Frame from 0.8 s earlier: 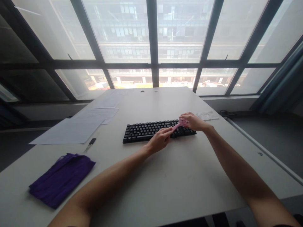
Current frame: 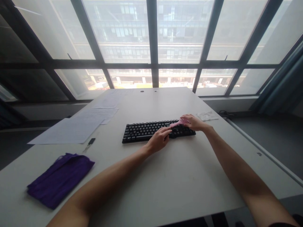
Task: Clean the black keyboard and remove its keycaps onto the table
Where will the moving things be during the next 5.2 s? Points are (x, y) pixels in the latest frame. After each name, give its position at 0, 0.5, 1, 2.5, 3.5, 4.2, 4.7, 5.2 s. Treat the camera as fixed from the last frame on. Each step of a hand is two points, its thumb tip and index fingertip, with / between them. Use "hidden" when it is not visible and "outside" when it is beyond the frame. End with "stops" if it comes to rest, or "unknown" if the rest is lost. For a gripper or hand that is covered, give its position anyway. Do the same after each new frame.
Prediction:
pink hairbrush: (180, 122) (183, 122) (185, 126) (172, 123) (170, 116) (211, 105) (217, 117) (211, 117)
left hand: (169, 135)/(174, 132) (167, 135)/(173, 130) (171, 138)/(176, 129) (163, 128)/(167, 126) (166, 127)/(166, 124) (174, 141)/(179, 141) (174, 142)/(178, 143) (175, 143)/(179, 144)
right hand: (184, 125)/(179, 119) (186, 125)/(183, 119) (189, 131)/(184, 124) (174, 127)/(170, 120) (167, 122)/(169, 128) (209, 108)/(208, 111) (221, 121)/(219, 121) (213, 120)/(214, 121)

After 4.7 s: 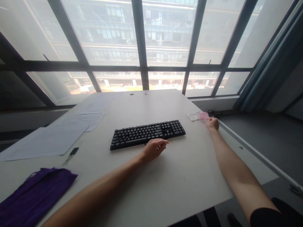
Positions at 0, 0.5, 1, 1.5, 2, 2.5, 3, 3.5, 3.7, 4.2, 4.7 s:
pink hairbrush: (205, 117) (199, 117) (197, 121) stops
black wire keycap puller: (73, 152) (73, 152) (73, 152) (73, 152) (81, 149) (88, 145) (102, 150) (114, 144) (115, 141) (124, 131) (122, 138)
left hand: (165, 144)/(169, 144) (166, 145)/(170, 146) (166, 147)/(170, 147) (110, 131)/(114, 129) (84, 149)/(86, 145) (91, 146)/(95, 139) (109, 147)/(110, 138) (114, 140)/(115, 136) (115, 141)/(118, 139) (117, 141)/(120, 140) (120, 143)/(123, 143)
right hand: (208, 120)/(207, 120) (201, 119)/(203, 121) (201, 117)/(202, 115) (171, 126)/(169, 123) (141, 127)/(141, 126) (132, 130)/(135, 131) (139, 140)/(140, 140) (121, 152)/(113, 140) (117, 143)/(115, 141) (127, 125)/(129, 131) (124, 131)/(127, 135)

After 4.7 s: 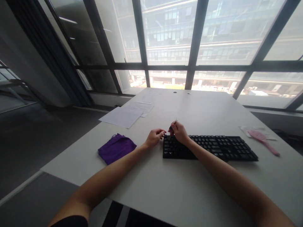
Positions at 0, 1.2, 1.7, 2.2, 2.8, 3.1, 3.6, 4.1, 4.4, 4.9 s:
black wire keycap puller: (171, 128) (168, 130) (169, 129) (172, 124) (173, 123) (174, 123) (174, 122) (176, 121) (176, 123) (176, 125)
black keycap: hidden hidden hidden (167, 133) (169, 134) (162, 121) (162, 115) stops
left hand: (165, 132)/(167, 133) (164, 135)/(166, 136) (170, 136)/(168, 136) (169, 134)/(168, 128) (167, 134)/(169, 132) (162, 122)/(162, 120) (160, 116)/(159, 113) (160, 116)/(159, 113) (161, 117)/(161, 113) (169, 136)/(172, 133)
right hand: (171, 123)/(172, 127) (166, 132)/(165, 134) (168, 131)/(166, 133) (169, 127)/(169, 129) (170, 124)/(171, 126) (171, 123)/(171, 125) (170, 124)/(171, 126) (172, 122)/(173, 125) (173, 125)/(174, 128) (174, 128)/(174, 130)

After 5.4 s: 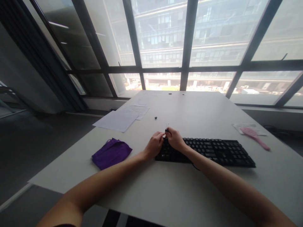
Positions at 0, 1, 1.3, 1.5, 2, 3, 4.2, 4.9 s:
black wire keycap puller: (167, 131) (170, 129) (171, 127) stops
black keycap: hidden hidden (168, 135) (167, 134) (166, 130) (155, 117) stops
left hand: (163, 137)/(168, 136) (168, 137)/(169, 137) (168, 136)/(170, 134) (167, 136)/(168, 130) (166, 131)/(167, 130) (157, 118)/(157, 115) stops
right hand: (167, 133)/(166, 135) (169, 131)/(169, 134) (170, 129)/(169, 131) (170, 128)/(170, 131) (172, 126)/(172, 129) (170, 128)/(170, 131) stops

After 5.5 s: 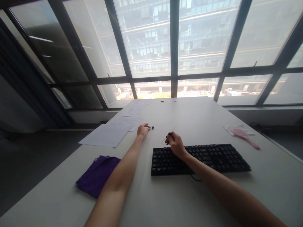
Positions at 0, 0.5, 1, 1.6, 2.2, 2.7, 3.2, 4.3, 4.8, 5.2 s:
black wire keycap puller: (169, 134) (170, 134) (170, 137) (169, 137) (169, 137) (169, 138) (168, 138) (165, 144) (167, 140) (169, 138)
left hand: (149, 128)/(148, 124) (150, 129)/(149, 124) (155, 124)/(157, 122) (167, 148)/(169, 146) (166, 148)/(169, 145) (161, 148)/(168, 146) (161, 148)/(168, 146) (166, 148)/(167, 149) (168, 148)/(167, 149) (167, 147)/(169, 146)
right hand: (167, 135)/(168, 139) (168, 135)/(168, 138) (169, 138)/(169, 142) (168, 139)/(168, 142) (168, 139)/(168, 142) (168, 140)/(168, 143) (168, 141)/(168, 144) (166, 146)/(165, 150) (168, 143)/(167, 146) (169, 140)/(168, 143)

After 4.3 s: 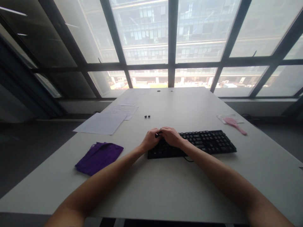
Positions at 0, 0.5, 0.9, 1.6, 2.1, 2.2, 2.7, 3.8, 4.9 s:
black wire keycap puller: (160, 132) (163, 128) (164, 126) (165, 124) stops
black keycap: hidden hidden hidden (161, 132) (151, 122) (150, 122) (152, 117) (151, 117) (145, 117)
left hand: (161, 135)/(163, 136) (163, 135)/(162, 136) (162, 134)/(164, 133) (160, 134)/(163, 131) (152, 125)/(153, 122) (151, 123)/(152, 121) (152, 118)/(152, 116) (151, 117)/(151, 115) (145, 118)/(144, 114)
right hand: (161, 134)/(160, 137) (163, 130)/(162, 133) (164, 128)/(163, 130) (164, 125)/(164, 128) (166, 123)/(165, 126) (165, 123)/(165, 126) (165, 124)/(166, 127) stops

